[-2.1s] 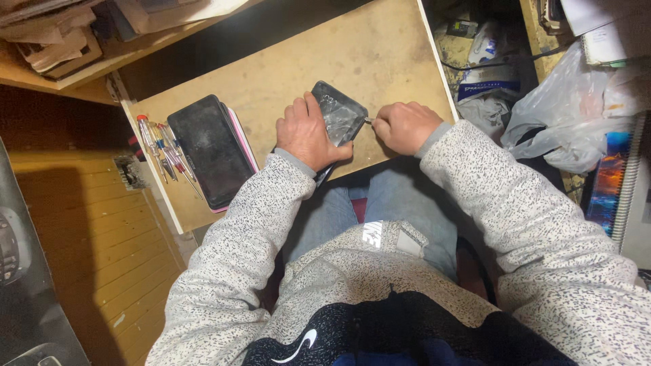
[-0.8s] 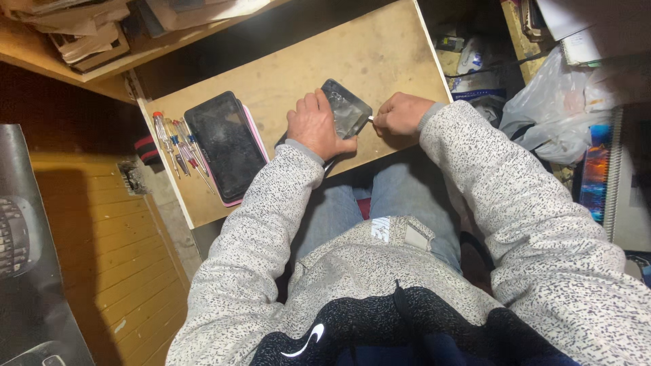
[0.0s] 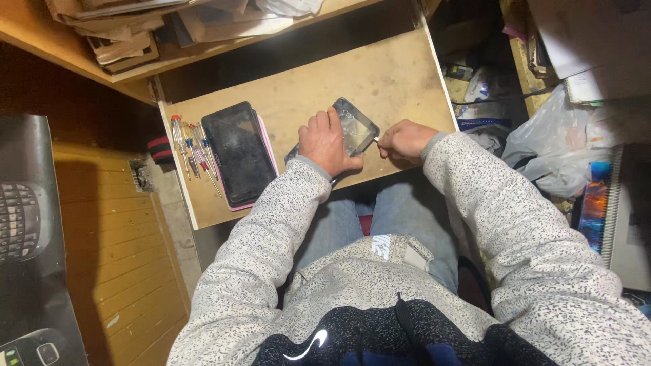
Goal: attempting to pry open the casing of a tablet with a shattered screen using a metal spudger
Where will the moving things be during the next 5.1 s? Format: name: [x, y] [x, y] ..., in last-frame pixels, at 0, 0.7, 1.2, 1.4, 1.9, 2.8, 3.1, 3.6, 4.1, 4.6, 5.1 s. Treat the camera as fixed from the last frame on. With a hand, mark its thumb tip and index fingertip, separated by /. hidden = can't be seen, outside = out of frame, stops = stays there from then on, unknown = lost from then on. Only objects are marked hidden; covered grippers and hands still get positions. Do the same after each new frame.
right hand: [379, 144]/[379, 157] [381, 141]/[383, 148] [385, 141]/[391, 149] [384, 139]/[384, 143] [380, 143]/[382, 145] [378, 137]/[379, 142] [381, 138]/[385, 141] [386, 137]/[388, 140] [383, 137]/[384, 139] [381, 138]/[380, 143] [382, 136]/[389, 143]

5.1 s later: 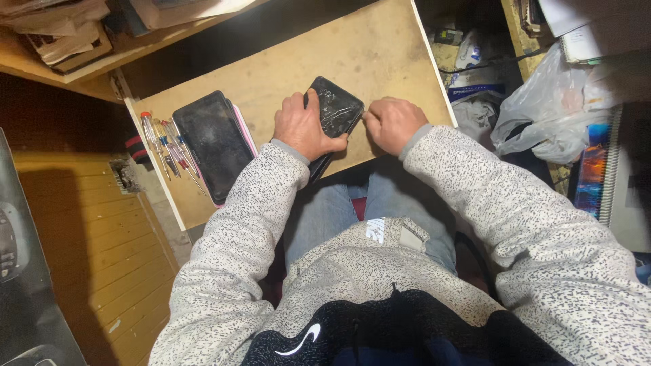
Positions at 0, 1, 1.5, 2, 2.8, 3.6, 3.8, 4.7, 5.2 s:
black tablet with shattered screen: [325, 123] [327, 124] [331, 115] [332, 114] [335, 112] [318, 117] [315, 119] [319, 123] [319, 123]
metal spudger: [364, 111] [364, 101] [377, 113] hidden hidden hidden hidden hidden hidden
left hand: [352, 141]/[311, 94] [352, 148]/[313, 95] [350, 145]/[321, 77] [350, 162]/[331, 65] [353, 159]/[324, 66] [357, 146]/[279, 75] [358, 146]/[275, 79] [350, 148]/[281, 77] [349, 147]/[285, 80]
right hand: [367, 116]/[375, 122] [365, 101]/[366, 109] [353, 133]/[345, 97] [332, 172]/[330, 76] [332, 167]/[323, 83] [347, 143]/[350, 132] stops

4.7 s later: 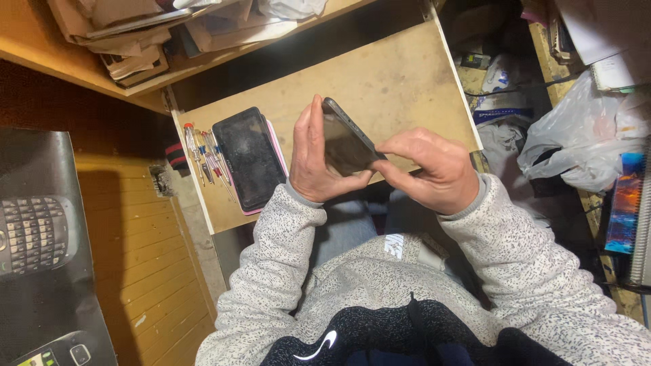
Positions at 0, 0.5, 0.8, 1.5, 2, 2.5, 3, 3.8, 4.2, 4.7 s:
black tablet with shattered screen: [348, 140] [347, 140] [346, 139] [346, 138] [349, 131] [347, 137] [348, 142] [349, 142] [354, 143] [369, 153]
left hand: [375, 164]/[316, 98] [374, 164]/[319, 100] [376, 171]/[316, 97] [379, 178]/[318, 96] [376, 169]/[319, 93] [374, 172]/[328, 96] [367, 169]/[335, 98] [364, 165]/[338, 99] [369, 169]/[345, 102] [380, 190]/[365, 105]
right hand: [374, 159]/[374, 147] [377, 160]/[375, 151] [371, 169]/[375, 152] [360, 181]/[365, 168] [359, 180]/[358, 170] [363, 180]/[367, 165] [365, 179]/[370, 160] [367, 177]/[370, 157] [368, 180]/[375, 136] [374, 202]/[360, 107]

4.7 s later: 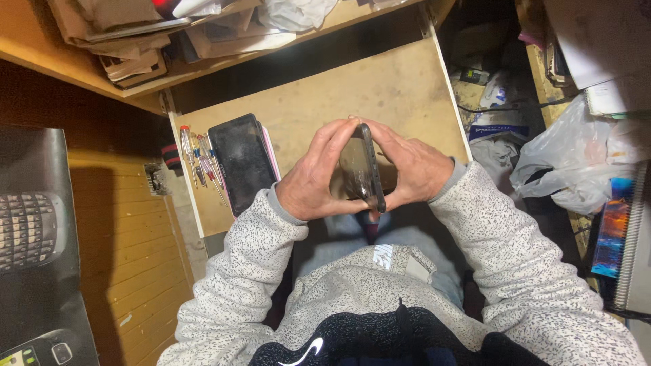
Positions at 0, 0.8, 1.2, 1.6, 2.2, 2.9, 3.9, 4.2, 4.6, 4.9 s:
black tablet with shattered screen: [361, 168] [366, 176] [364, 171] [359, 164] [360, 159] [349, 159] [350, 154] [344, 149] [340, 149] [334, 147]
left hand: [371, 205]/[359, 121] [376, 224]/[365, 123] [375, 217]/[358, 114] [376, 195]/[348, 110] [380, 170]/[355, 112] [372, 158]/[351, 124] [345, 130]/[350, 137] [317, 113]/[341, 123] [309, 116]/[334, 123] [303, 122]/[331, 125]
right hand: [364, 216]/[355, 122] [373, 229]/[357, 140] [369, 226]/[351, 155] [362, 214]/[356, 187] [359, 203]/[358, 180] [401, 167]/[387, 173] [365, 217]/[371, 158] [370, 188]/[373, 164] [372, 180]/[370, 160] [358, 201]/[360, 172]

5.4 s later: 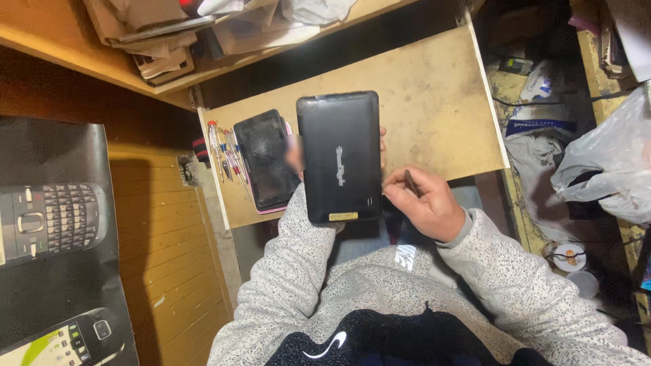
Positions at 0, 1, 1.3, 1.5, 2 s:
black tablet with shattered screen: [341, 158] [363, 144] [366, 143] stops
metal spudger: [409, 182] [407, 123] [407, 126] stops
left hand: [350, 156]/[359, 133] [386, 147]/[352, 110] [386, 150]/[352, 111] [388, 151]/[353, 111] [395, 151]/[356, 110]
right hand: [383, 187]/[383, 183] [415, 128]/[408, 123] [414, 131]/[409, 127] [414, 131]/[411, 131] [413, 130]/[420, 139]

